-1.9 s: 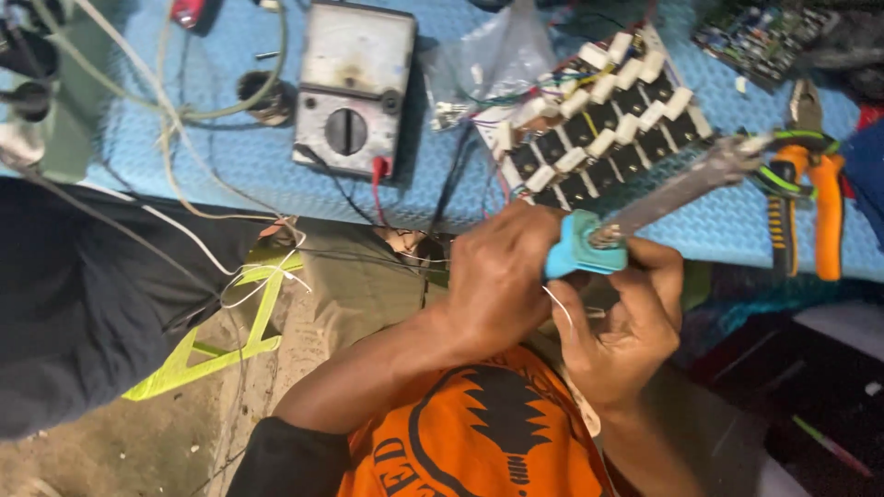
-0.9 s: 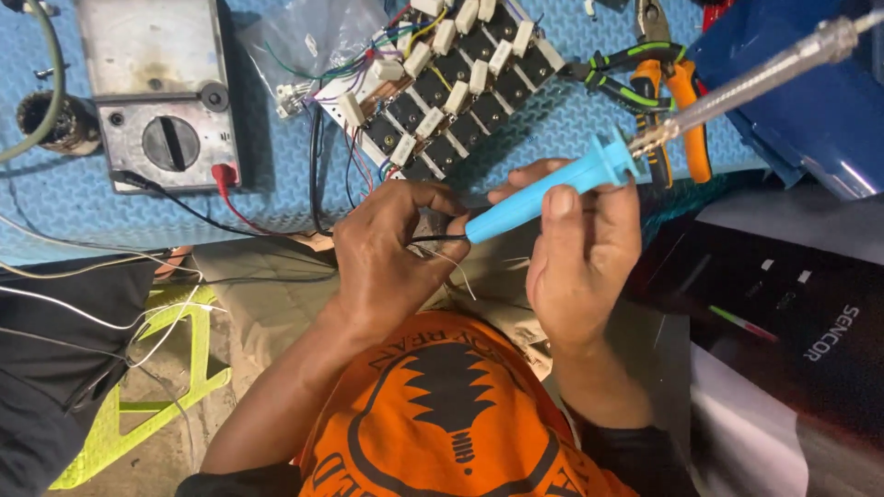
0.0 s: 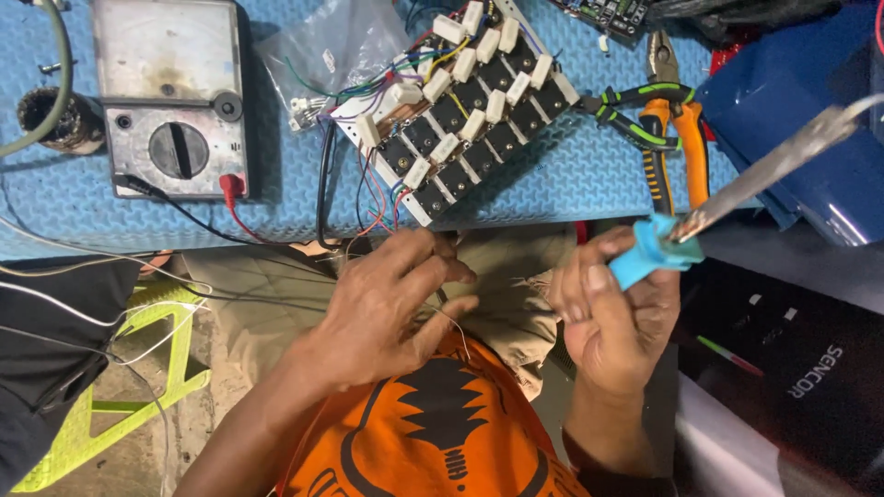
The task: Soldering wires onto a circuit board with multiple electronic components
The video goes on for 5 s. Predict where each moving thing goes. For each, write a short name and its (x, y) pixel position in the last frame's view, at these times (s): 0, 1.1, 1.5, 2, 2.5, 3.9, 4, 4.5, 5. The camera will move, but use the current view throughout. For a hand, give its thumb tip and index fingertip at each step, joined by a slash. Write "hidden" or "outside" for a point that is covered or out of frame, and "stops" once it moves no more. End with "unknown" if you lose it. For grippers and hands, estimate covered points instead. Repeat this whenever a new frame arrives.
blue-handled soldering iron: (670, 242) (619, 255) (630, 235) (650, 177) (760, 154) (644, 153) (664, 163) (600, 204) (563, 197)
thin silver solder wire: (453, 323) (486, 295) (497, 263) (221, 263) (240, 250) (236, 210) (218, 199) (202, 192) (197, 180)
left hand: (474, 300)/(465, 278) (479, 268)/(478, 256) (466, 293)/(482, 271) (401, 210)/(373, 207) (408, 182)/(391, 172) (421, 192)/(397, 189) (397, 156)/(379, 153) (383, 128)/(372, 122) (372, 124)/(371, 118)
right hand: (591, 273)/(598, 252) (531, 283)/(535, 270) (531, 273)/(540, 251) (603, 249)/(643, 174) (724, 256)/(690, 230) (654, 258)/(669, 213) (643, 271)/(715, 203) (656, 231)/(646, 210) (605, 242)/(602, 198)

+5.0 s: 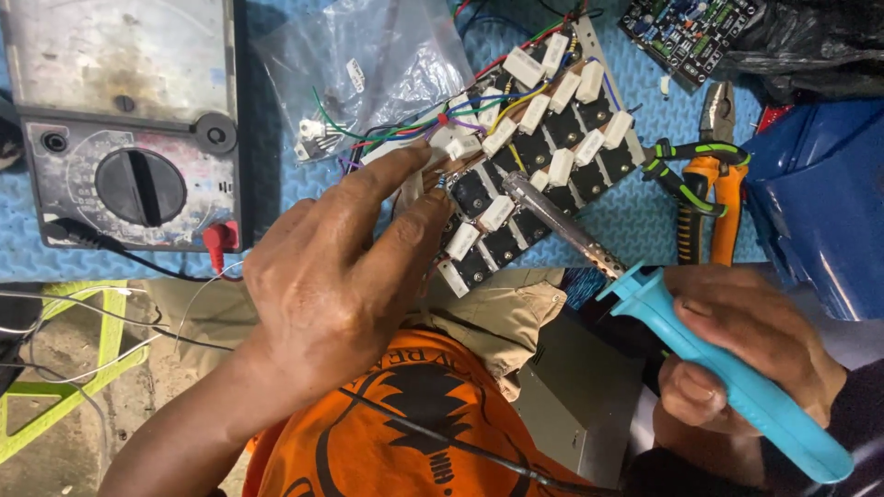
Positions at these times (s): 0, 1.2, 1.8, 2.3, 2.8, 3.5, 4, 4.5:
blue-handled soldering iron: (633, 287) (601, 279) (598, 279) (594, 281) stops
thin silver solder wire: (204, 284) (193, 284) (194, 285) (199, 283) (230, 296) (365, 295) (359, 214) (375, 215)
left hand: (447, 209)/(441, 196) (429, 208)/(433, 191) (421, 202)/(434, 191) (432, 195)/(436, 187) (436, 198)/(442, 182) (392, 229)/(363, 218) (362, 223)/(347, 217) (366, 229)/(359, 224)
right hand: (679, 352)/(684, 304) (646, 316)/(655, 297) (637, 353)/(655, 308) (632, 347)/(649, 300) (627, 330)/(641, 303) (623, 349)/(637, 304) (620, 355)/(636, 306) (652, 344)/(643, 301)

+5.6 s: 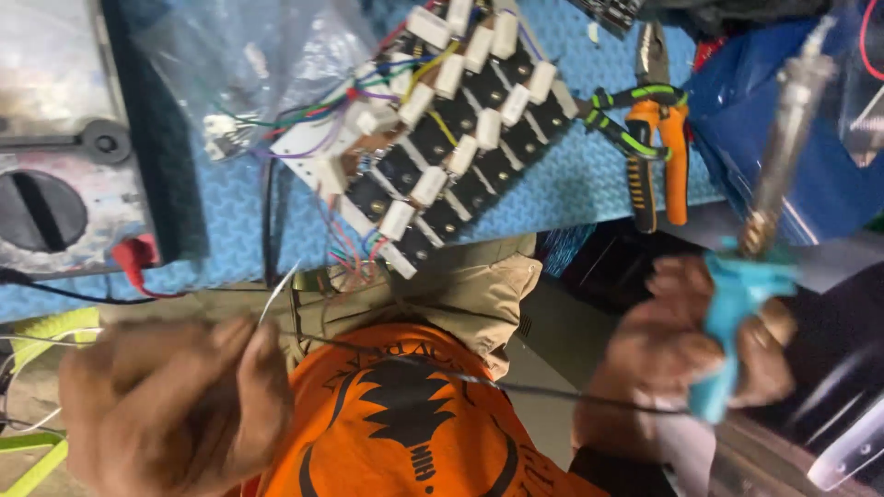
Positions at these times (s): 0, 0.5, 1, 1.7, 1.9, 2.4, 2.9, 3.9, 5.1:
blue-handled soldering iron: (750, 271) (699, 291) (601, 310) (395, 343) (357, 344) (332, 329) (380, 326) (335, 325) (333, 358)
thin silver solder wire: (272, 300) (584, 436) (554, 462) outside (416, 495) (414, 438) (436, 419) (415, 413) (425, 417)
green and black wire cutters: (622, 115) (622, 115) (622, 115) (622, 115) (622, 115) (622, 115) (622, 115) (622, 115) (503, 350)
small blue resistor: hidden hidden hidden hidden hidden hidden (492, 368) (489, 360) (491, 347)
left hand: (264, 331)/(254, 349) (595, 390)/(599, 337) (609, 420)/(581, 380) (456, 391)/(434, 411) (439, 385)/(391, 445) (451, 362)/(413, 371) (479, 374)/(446, 363) (470, 370)/(441, 362) (472, 356)/(421, 411)
right hand: (707, 351)/(754, 329) (640, 323)/(676, 330) (594, 403)/(579, 347) (538, 221)/(540, 186) (561, 239)/(532, 227) (572, 258)/(542, 256) (506, 356)/(511, 341) (577, 157)/(635, 104) (503, 378)/(491, 347)

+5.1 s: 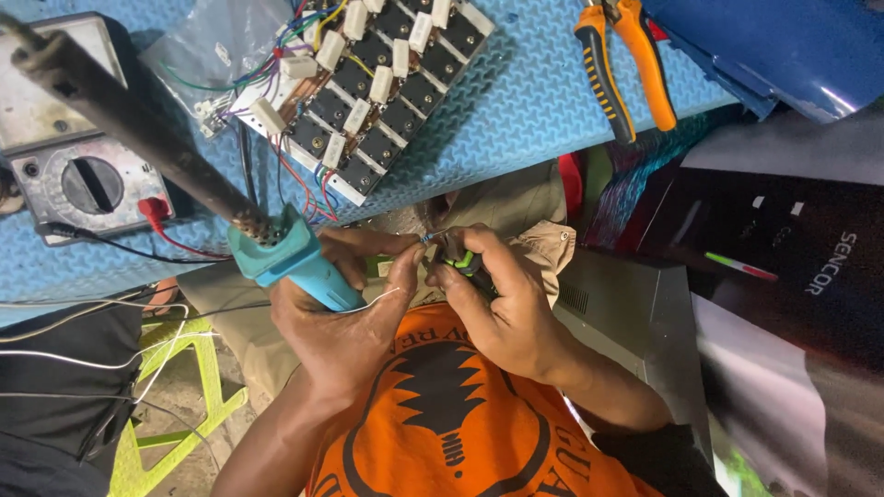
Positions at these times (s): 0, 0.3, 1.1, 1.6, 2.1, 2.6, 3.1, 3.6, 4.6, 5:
blue-handled soldering iron: (271, 244) (280, 247) (296, 250) (292, 254) (305, 224) (335, 218) (455, 208) (468, 211) (555, 175) (533, 186)
thin silver solder wire: (367, 304) (376, 305) (387, 304) (382, 306) (384, 296) (400, 294) (456, 312) (469, 318) (408, 279) (428, 290)
green and black wire cutters: (464, 261) (464, 259) (470, 258) (475, 257) (546, 23) stops
small blue resistor: (425, 240) (431, 241) (439, 240) (441, 245) (451, 255) (451, 258) (480, 277) (463, 276) (509, 233) (475, 239)
left hand: (408, 249)/(365, 299) (412, 250)/(362, 315) (423, 245)/(379, 296) (416, 252)/(379, 303) (432, 263)/(378, 303) (441, 262)/(416, 281) (459, 278)/(435, 278) (458, 285)/(448, 233) (384, 302)/(397, 295) (405, 308)/(413, 297)
right hand: (447, 272)/(438, 249) (446, 269)/(445, 248) (452, 258)/(453, 232) (454, 269)/(443, 268) (518, 40)/outside (453, 257)/(452, 251) (480, 274)/(477, 278) (463, 280)/(453, 277) (513, 237)/(510, 226) (478, 240)/(479, 229)

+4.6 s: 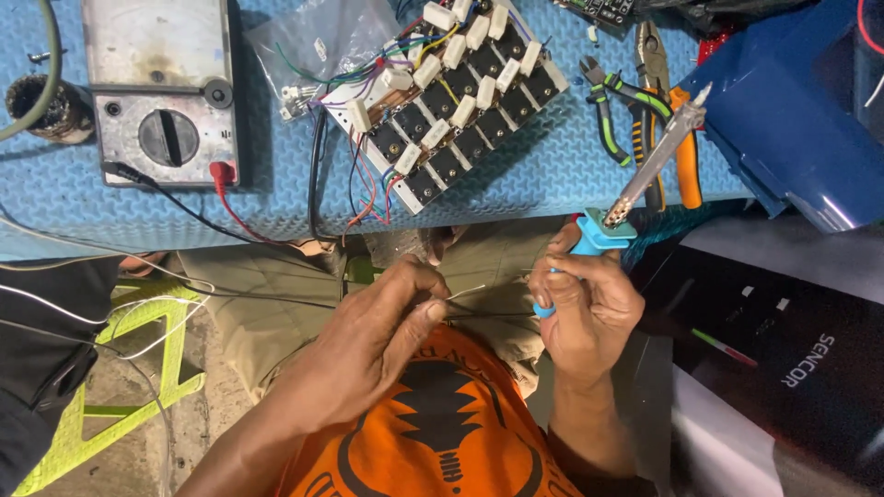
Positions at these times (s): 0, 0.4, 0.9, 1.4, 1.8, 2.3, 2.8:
blue-handled soldering iron: (606, 228) (584, 233) (573, 246) (565, 248) (565, 266) (545, 296) (544, 293)
thin silver solder wire: (459, 293) (479, 306) (500, 320) (497, 312) (455, 280) (435, 271) (439, 272)
small blue resistor: (552, 271) (520, 269) (500, 276) (491, 275) (458, 252) (444, 247) (447, 248)
left hand: (436, 309)/(441, 306) (456, 318)/(463, 310) (477, 334)/(491, 319) (473, 325)/(485, 317) (438, 293)/(444, 294) (422, 282)/(413, 297) (427, 285)/(419, 296)
right hand: (555, 275)/(554, 264) (523, 271)/(525, 261) (499, 280)/(513, 270) (490, 278)/(507, 270) (539, 298)/(533, 300) (539, 323)/(579, 300) (547, 311)/(560, 278)

